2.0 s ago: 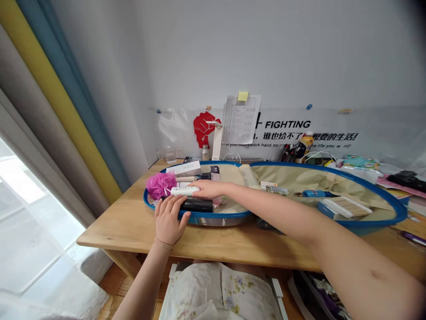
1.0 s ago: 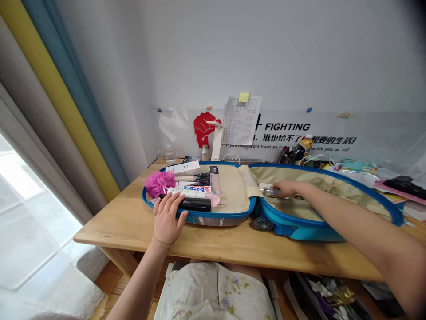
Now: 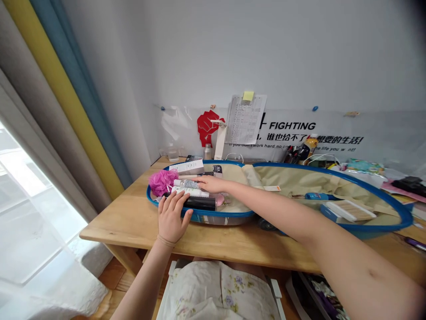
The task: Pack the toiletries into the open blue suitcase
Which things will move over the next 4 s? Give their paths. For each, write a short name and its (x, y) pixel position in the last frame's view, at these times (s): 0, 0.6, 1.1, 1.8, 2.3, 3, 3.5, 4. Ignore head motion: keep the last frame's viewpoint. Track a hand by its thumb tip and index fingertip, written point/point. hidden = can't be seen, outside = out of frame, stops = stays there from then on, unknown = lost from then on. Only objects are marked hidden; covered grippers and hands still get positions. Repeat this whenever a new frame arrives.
small white and tan box: (272, 188) (272, 188) (246, 183) (218, 178) (217, 182) stops
blue tube: (319, 196) (319, 196) (319, 196) (319, 196) (319, 196) (315, 196) (296, 163) (212, 163)
right hand: (197, 184)/(189, 182) (271, 176)/(272, 176) unknown

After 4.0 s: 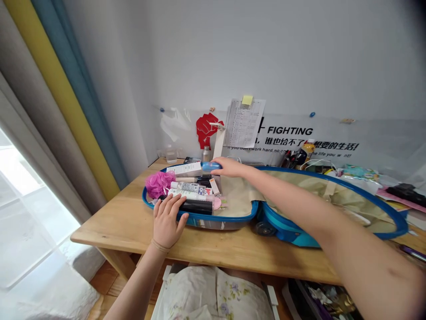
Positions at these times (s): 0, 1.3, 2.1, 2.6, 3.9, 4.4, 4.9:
blue tube: (210, 166) (188, 180) stops
clear box of cotton swabs: (356, 218) hidden (336, 217) hidden (215, 183) stops
blue and white box: (338, 222) (338, 222) (338, 222) (338, 222) (338, 222) (333, 220) (325, 196)
right hand: (212, 174)/(211, 165) (243, 164)/(239, 165) (342, 228)/(323, 212) unknown

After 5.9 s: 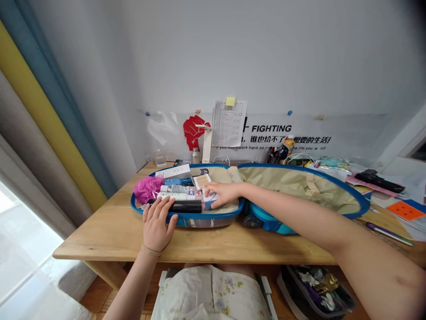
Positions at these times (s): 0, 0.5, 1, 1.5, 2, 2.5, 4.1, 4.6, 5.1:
blue suitcase: (244, 199) (244, 199) (244, 199) (244, 199) (244, 199) (243, 198) (198, 199) stops
small brown hair clip: (275, 192) (274, 191) (266, 182) (257, 172) (223, 184) (221, 188) hidden hidden hidden
left hand: (175, 213)/(174, 198) (175, 213)/(174, 198) (174, 213)/(174, 198) (174, 213)/(174, 198) (174, 213)/(173, 198) (225, 217)/(226, 211) (158, 215)/(159, 214) (157, 214)/(158, 214) (160, 214)/(163, 213)
right hand: (213, 204)/(206, 194) (268, 187)/(272, 189) unknown

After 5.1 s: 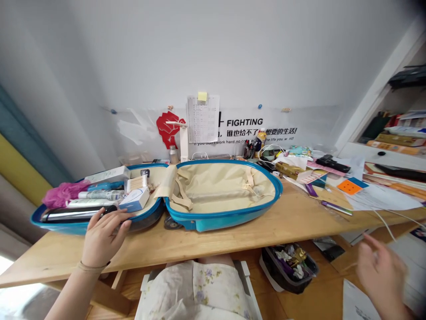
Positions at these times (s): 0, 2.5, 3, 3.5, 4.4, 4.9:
blue and white box: (135, 199) (135, 199) (135, 199) (137, 194) (208, 181) (249, 197)
left hand: (127, 219)/(132, 217) (134, 217)/(137, 217) (131, 217)/(138, 216) (144, 193)/(129, 189) (203, 186)/(206, 169) (243, 209)/(249, 189)

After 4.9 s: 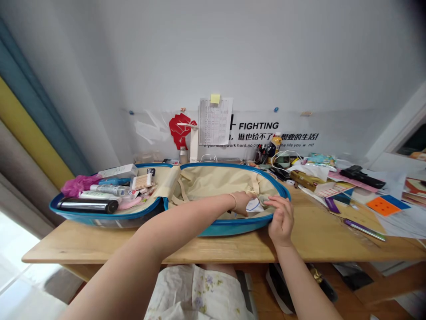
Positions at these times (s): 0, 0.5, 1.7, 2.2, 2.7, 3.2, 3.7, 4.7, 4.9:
long white carton: (118, 172) (118, 172) (126, 162) (208, 164) (209, 190) (205, 189) (213, 202) (211, 206) (214, 207)
left hand: (246, 218)/(255, 197) (250, 207)/(254, 203) (126, 168)/(124, 160) (210, 172)/(215, 154) (212, 193)/(214, 186) (202, 196)/(205, 187) (206, 207)/(208, 195) (196, 213)/(198, 202) (201, 213)/(201, 202)

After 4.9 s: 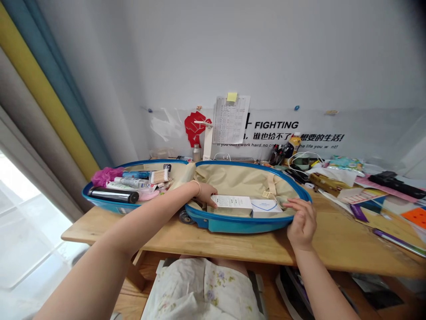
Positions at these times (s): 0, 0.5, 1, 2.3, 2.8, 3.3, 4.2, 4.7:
clear box of cotton swabs: (159, 176) (159, 176) (162, 175) (272, 209) (269, 206) stops
black cylindrical bottle: (114, 195) (114, 195) (114, 195) (114, 195) (114, 195) (114, 195) (139, 167) (239, 194)
left hand: (216, 210)/(215, 199) (217, 204)/(215, 195) (171, 177)/(170, 173) (269, 220)/(271, 198) (260, 188)/(260, 177) (128, 182)/(132, 181) (149, 162)/(146, 153) (252, 195)/(253, 184)

